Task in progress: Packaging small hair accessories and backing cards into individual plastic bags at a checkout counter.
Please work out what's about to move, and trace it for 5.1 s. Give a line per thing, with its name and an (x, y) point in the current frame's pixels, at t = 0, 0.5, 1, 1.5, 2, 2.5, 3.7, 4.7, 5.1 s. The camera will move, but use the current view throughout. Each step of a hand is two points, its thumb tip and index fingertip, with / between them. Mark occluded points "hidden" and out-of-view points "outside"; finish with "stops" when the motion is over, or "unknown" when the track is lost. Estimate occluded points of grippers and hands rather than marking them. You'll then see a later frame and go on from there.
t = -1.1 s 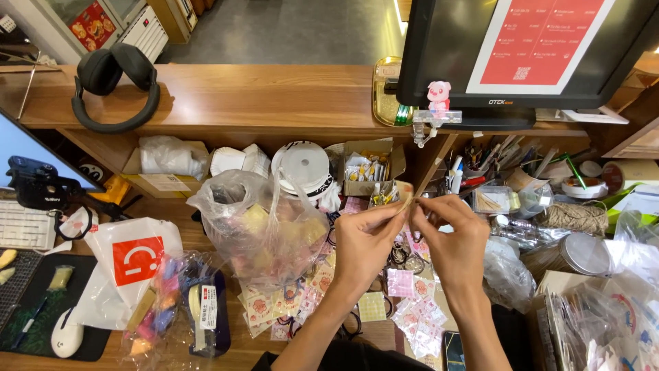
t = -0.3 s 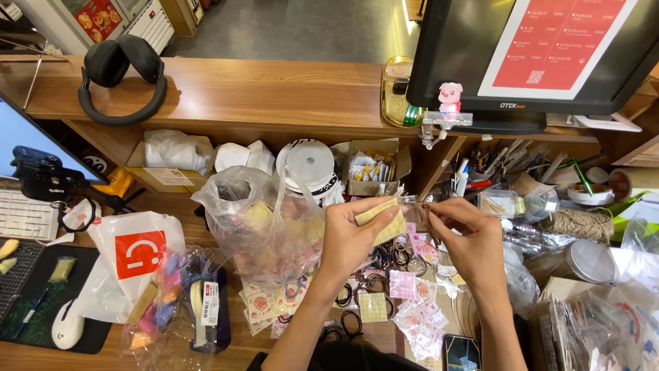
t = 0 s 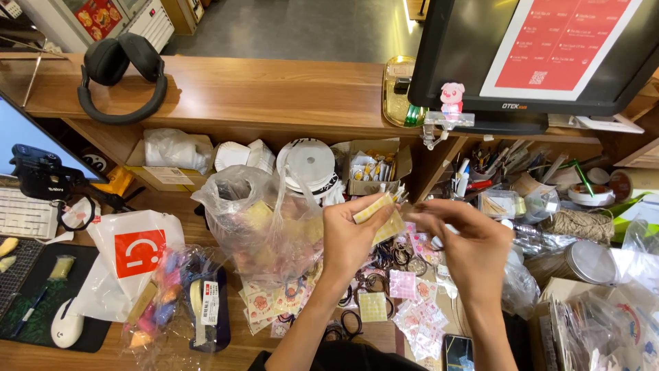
yellow checkered card in clear bag: (381, 217) (389, 217) (394, 219) (391, 220) (398, 218) (397, 203) (401, 193) (406, 209) (405, 207)
left hand: (391, 208)/(385, 192) (399, 213)/(392, 191) (410, 220)/(402, 192) (413, 222)/(404, 192) (411, 225)/(415, 197) (410, 220)/(403, 191) (392, 201)/(389, 184) (409, 215)/(409, 194) (408, 214)/(409, 193)
right hand: (409, 220)/(419, 200) (410, 213)/(409, 202) (412, 213)/(419, 202) (412, 213)/(413, 207) (406, 223)/(400, 216) (416, 205)/(405, 201) (420, 216)/(422, 197) (446, 195)/(428, 201) (438, 199)/(429, 196)

